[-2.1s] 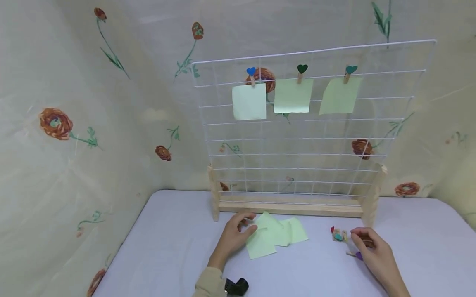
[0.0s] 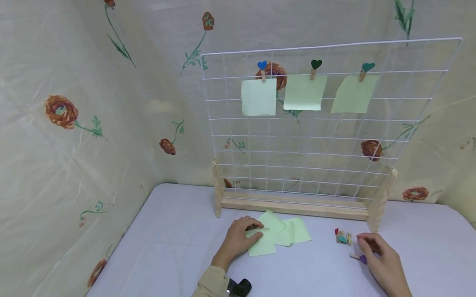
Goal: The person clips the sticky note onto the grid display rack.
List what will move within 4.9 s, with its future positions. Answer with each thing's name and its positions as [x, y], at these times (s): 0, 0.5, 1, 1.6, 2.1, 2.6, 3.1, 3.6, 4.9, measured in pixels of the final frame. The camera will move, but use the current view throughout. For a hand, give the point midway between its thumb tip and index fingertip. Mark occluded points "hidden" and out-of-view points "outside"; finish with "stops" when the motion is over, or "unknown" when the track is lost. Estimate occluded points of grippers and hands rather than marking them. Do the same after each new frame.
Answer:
light green sticky note: [263, 243] [261, 234] [259, 226] [257, 212] [248, 196] [250, 187] [252, 178] [252, 173] [249, 155]
wooden clip with purple heart: [360, 258] [360, 258] [360, 258] [360, 258] [361, 258] [362, 258] [362, 259] [366, 245] [350, 219]
left hand: [270, 224] [263, 213] [258, 210] [254, 207] [250, 199] [252, 190] [256, 182] [256, 177] [255, 164]
right hand: [358, 231] [363, 232] [361, 234] [357, 239] [355, 247] [357, 247] [360, 248] [368, 240] [357, 214]

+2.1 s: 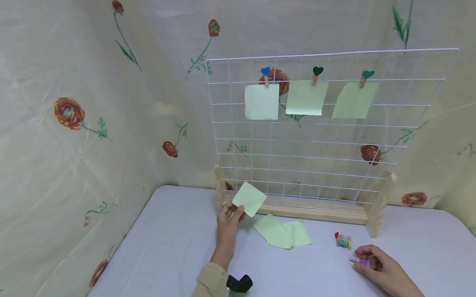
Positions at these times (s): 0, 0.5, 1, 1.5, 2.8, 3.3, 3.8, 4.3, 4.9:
light green sticky note: [249, 199] [251, 189] [253, 180] [253, 175] [251, 158] [254, 157] stops
wooden clip with purple heart: [361, 261] [362, 261] [361, 262] [366, 248] [350, 222] [331, 193] [313, 174] [303, 164] [291, 151]
left hand: [251, 201] [253, 192] [257, 185] [257, 179] [256, 166] [260, 165] stops
right hand: [355, 250] [357, 250] [360, 251] [368, 243] [357, 218] [338, 190] [322, 172] [312, 162] [301, 151]

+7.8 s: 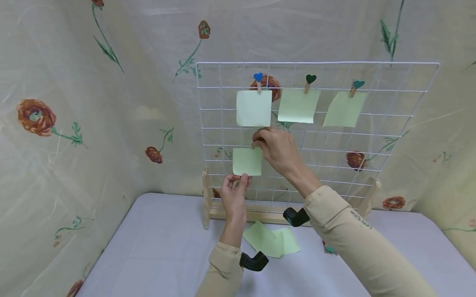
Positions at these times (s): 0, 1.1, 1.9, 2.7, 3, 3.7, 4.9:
left hand: [252, 174] [253, 170] [253, 170] [253, 169] [252, 169] [254, 171] [266, 192]
right hand: [261, 143] [259, 142] [258, 143] [259, 144] [259, 145] [270, 155] [305, 183]

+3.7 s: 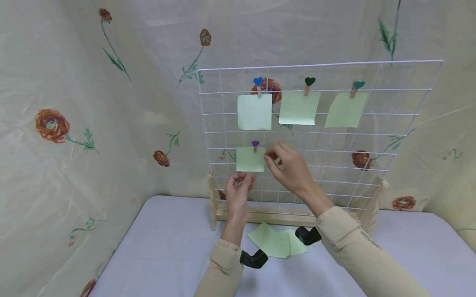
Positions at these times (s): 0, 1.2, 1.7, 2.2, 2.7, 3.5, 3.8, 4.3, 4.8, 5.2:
left hand: [257, 173] [270, 194] [272, 207] [270, 217] [271, 220] [276, 225] [271, 220] [275, 227] [276, 225] [272, 223]
right hand: [273, 156] [309, 184] [322, 198] [337, 226] [354, 234] [347, 234] [346, 234] [350, 232] stops

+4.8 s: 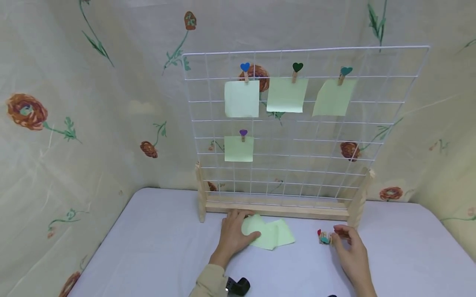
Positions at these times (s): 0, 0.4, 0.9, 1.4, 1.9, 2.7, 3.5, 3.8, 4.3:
light green sticky note: [254, 227] [252, 228] [251, 225] [252, 224] [251, 224] [252, 222] [267, 210] [270, 197] [277, 182]
wooden clip with yellow heart: [330, 239] [330, 239] [331, 239] [324, 240] [323, 241] [326, 234] [329, 223] [321, 212] [311, 190]
left hand: [265, 217] [261, 215] [256, 209] [255, 209] [255, 209] [255, 206] [264, 198] [266, 191] [274, 181]
right hand: [338, 223] [340, 223] [335, 228] [329, 230] [325, 233] [330, 227] [330, 218] [322, 208] [314, 187]

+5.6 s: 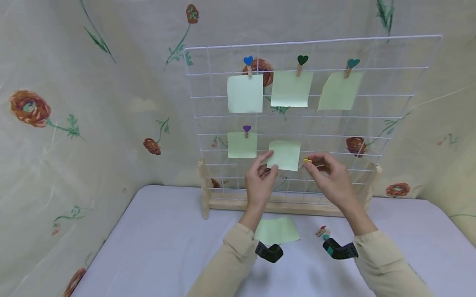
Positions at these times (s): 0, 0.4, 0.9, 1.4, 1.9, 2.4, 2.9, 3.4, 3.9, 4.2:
wooden clip with yellow heart: [306, 162] [304, 153] [300, 144] [299, 138] [297, 134] [294, 133] stops
right hand: [310, 162] [309, 154] [305, 146] [303, 139] [301, 134] [298, 133] [296, 133] stops

